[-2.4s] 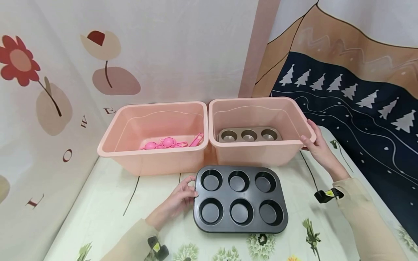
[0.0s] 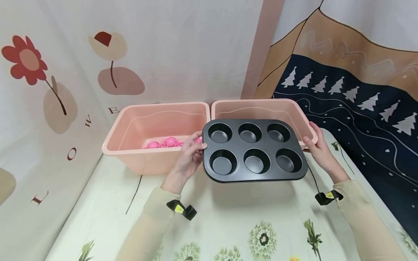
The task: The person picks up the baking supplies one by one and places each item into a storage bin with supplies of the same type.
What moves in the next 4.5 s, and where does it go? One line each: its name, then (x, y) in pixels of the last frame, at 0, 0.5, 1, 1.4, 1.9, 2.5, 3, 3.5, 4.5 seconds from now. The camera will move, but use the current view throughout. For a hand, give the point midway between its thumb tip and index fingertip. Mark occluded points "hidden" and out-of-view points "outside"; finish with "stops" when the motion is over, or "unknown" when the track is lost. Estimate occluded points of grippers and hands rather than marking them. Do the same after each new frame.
black six-cup muffin pan: (253, 148) (259, 136) (261, 121) (260, 118) (258, 120) (261, 122) (256, 128) (254, 138) (252, 141)
left hand: (200, 140) (205, 129) (210, 114) (212, 109) (220, 107) (222, 107) (226, 112) (229, 117) (211, 114)

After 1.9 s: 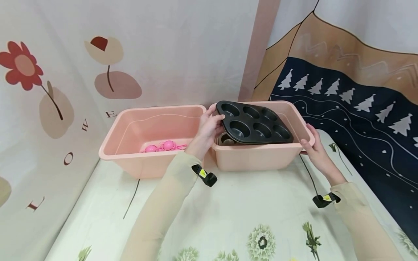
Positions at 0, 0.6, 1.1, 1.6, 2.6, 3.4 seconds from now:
black six-cup muffin pan: (255, 123) (258, 124) (254, 131) (251, 140) (250, 143) (250, 143)
left hand: (217, 110) (219, 110) (223, 115) (227, 120) (208, 117) (170, 123)

